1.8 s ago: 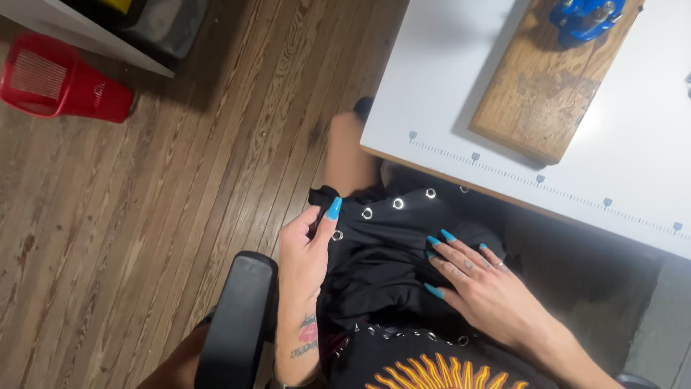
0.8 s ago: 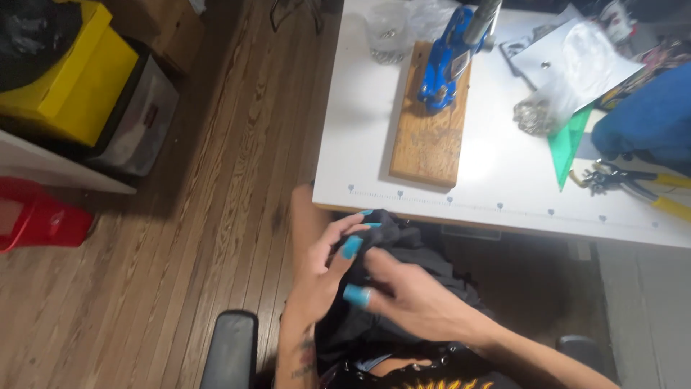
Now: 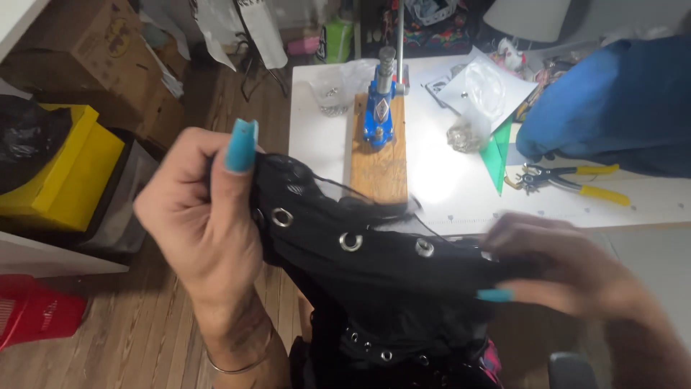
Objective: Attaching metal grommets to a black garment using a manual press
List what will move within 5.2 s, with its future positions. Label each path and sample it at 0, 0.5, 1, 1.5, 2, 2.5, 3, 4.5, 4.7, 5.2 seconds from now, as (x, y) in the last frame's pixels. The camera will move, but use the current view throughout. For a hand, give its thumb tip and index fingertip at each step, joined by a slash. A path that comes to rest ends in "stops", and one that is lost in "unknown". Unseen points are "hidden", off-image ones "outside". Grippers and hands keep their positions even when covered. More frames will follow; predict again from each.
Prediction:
black garment with grommets: (383, 281) (396, 220) (385, 192) (387, 195) (390, 179) (383, 178) (379, 141) (381, 169) (382, 166) (382, 176)
left hand: (243, 139)/(257, 156) (317, 130)/(318, 148) (330, 147)/(330, 151) (321, 185)/(314, 188) (301, 147)/(295, 145) (301, 154)/(289, 151) (288, 129)/(274, 116) (366, 185)/(371, 158) (358, 167)/(363, 143) (351, 178)/(340, 152)
right hand: (502, 293)/(493, 261) (478, 210)/(485, 189) (464, 205)/(466, 184) (478, 219)/(476, 200) (484, 197)/(489, 167) (472, 176)/(470, 163) (480, 145)/(497, 129) (407, 191)/(397, 163) (430, 179)/(419, 164) (465, 180)/(463, 169)

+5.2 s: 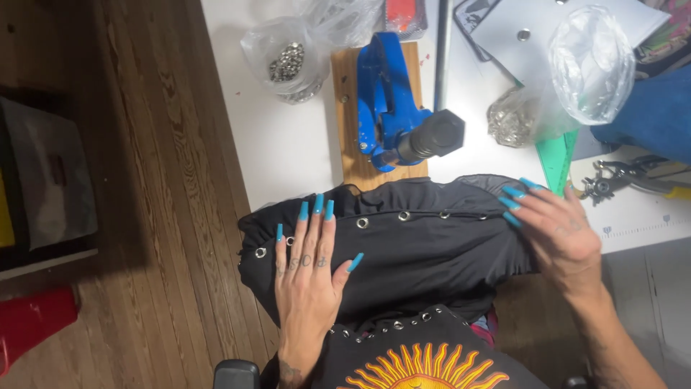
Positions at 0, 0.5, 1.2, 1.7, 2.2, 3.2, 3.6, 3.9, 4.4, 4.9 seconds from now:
black garment with grommets: (399, 251) (390, 254) (383, 254) (397, 255) (399, 255) (398, 262) stops
left hand: (352, 257)/(328, 217) (359, 210)/(343, 169) (304, 208)/(287, 184) (322, 209)/(318, 212) (335, 210)/(325, 213) (346, 257)/(342, 226) (350, 226)/(335, 190) (379, 212)/(368, 175) (366, 209)/(362, 206) (370, 203)/(364, 202)
right hand: (515, 223)/(514, 211) (417, 205)/(440, 178) (428, 178)/(438, 158) (433, 195)/(447, 187) (431, 198)/(446, 172) (428, 240)/(435, 221) (443, 210)/(457, 189) (439, 177)/(453, 161) (431, 182)/(443, 165) (407, 218)/(410, 202)

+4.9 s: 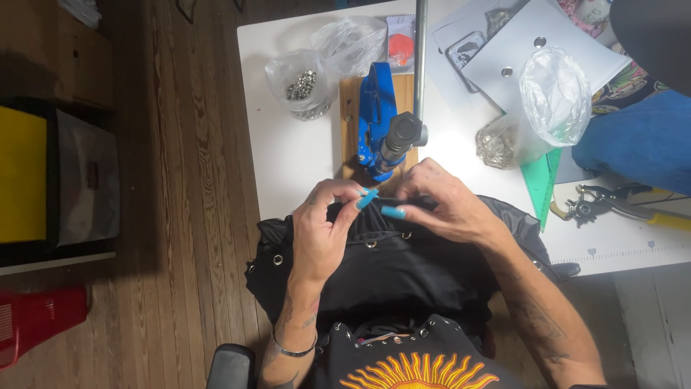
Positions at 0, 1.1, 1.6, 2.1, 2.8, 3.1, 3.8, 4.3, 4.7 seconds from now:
black garment with grommets: (391, 265) (394, 274) (405, 267) stops
small crumpled clear plastic bag: (351, 45) (351, 45) (351, 45) (351, 45) (351, 45) (351, 45) (351, 45) (353, 62) (341, 64)
left hand: (362, 196)/(358, 195) (358, 218)/(358, 216) (359, 224)/(349, 191) (368, 228)/(354, 196) (367, 220)/(371, 210) (370, 219)/(362, 190) (367, 231)/(355, 199) stops
right hand: (395, 214)/(399, 201) (430, 242)/(436, 206) (402, 232)/(412, 184) (453, 88)/(449, 65) (524, 139)/(527, 95) (552, 133)/(543, 97) (399, 38)/(394, 31) (352, 40)/(359, 42) (337, 55)/(334, 33)

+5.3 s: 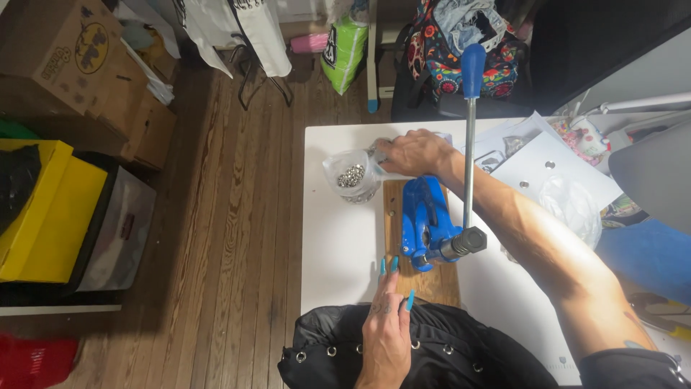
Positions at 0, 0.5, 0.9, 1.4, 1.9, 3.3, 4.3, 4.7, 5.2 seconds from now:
black garment with grommets: (426, 351) (426, 351) (426, 351) (426, 351) (426, 351) (411, 365) (410, 370) (409, 369) (407, 376)
small crumpled clear plastic bag: (385, 158) (392, 160) (386, 161) (387, 159) (391, 164) (410, 164) stops
small metal grommet: hidden hidden hidden hidden hidden (447, 292) (426, 297) stops
left hand: (407, 304)/(402, 280) (406, 303)/(401, 278) (406, 300)/(405, 287) (408, 300)/(409, 293) (408, 306)/(406, 289) (443, 305)/(441, 313) (429, 309)/(427, 318) (421, 307)/(423, 319) (417, 305)/(424, 315)
right hand: (382, 166)/(385, 146) (396, 148)/(401, 142) (394, 157)/(377, 148) (391, 160)/(389, 158) (400, 162)/(400, 163) (454, 298)/(461, 274) (431, 308)/(440, 293) (421, 321)/(435, 294) (423, 312)/(433, 289)

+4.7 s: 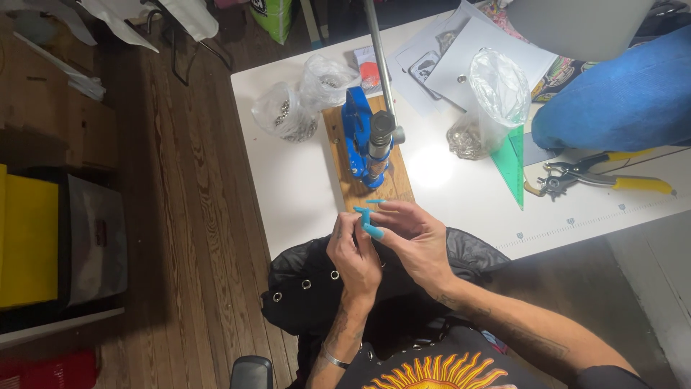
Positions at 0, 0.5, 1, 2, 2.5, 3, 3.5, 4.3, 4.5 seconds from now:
left hand: (362, 216)/(370, 228) (360, 216)/(371, 225) (356, 215)/(369, 224) (355, 217)/(365, 229) (352, 219)/(362, 231) (356, 216)/(363, 231) (349, 214)/(355, 231) (358, 211)/(368, 232) (359, 207)/(369, 222)
right hand: (367, 230)/(376, 203) (368, 222)/(374, 198) (367, 216)/(372, 196) (369, 221)/(372, 202) (365, 226)/(367, 208) (375, 223)/(371, 205) (383, 231)/(362, 205) (375, 219)/(368, 208) (377, 211)/(372, 203)

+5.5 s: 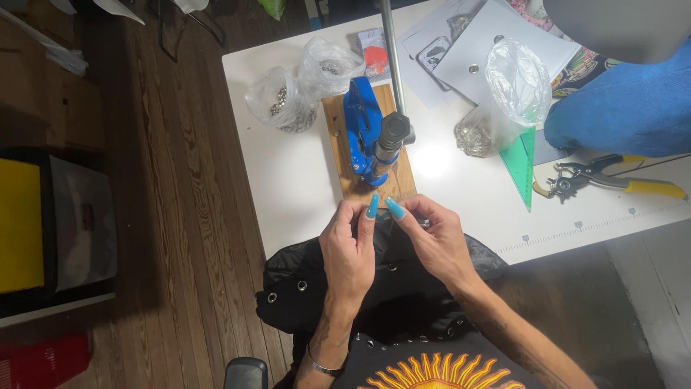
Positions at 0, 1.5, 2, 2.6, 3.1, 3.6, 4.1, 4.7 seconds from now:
black garment with grommets: (391, 281) (393, 282) (394, 281) (395, 280) (388, 278) (391, 273) (380, 271) (372, 280)
left hand: (366, 208)/(371, 215) (362, 211)/(363, 213) (369, 207)/(370, 216) (382, 209)/(379, 219) (374, 218)/(375, 216) (373, 205)/(380, 223) (355, 178)/(361, 184) (351, 177)/(355, 187)
right hand: (392, 207)/(389, 213) (394, 207)/(390, 212) (392, 211)/(390, 222) (397, 212)/(394, 225) (394, 217)/(394, 225) (392, 196)/(389, 212) (380, 165)/(377, 175) (379, 165)/(373, 155)

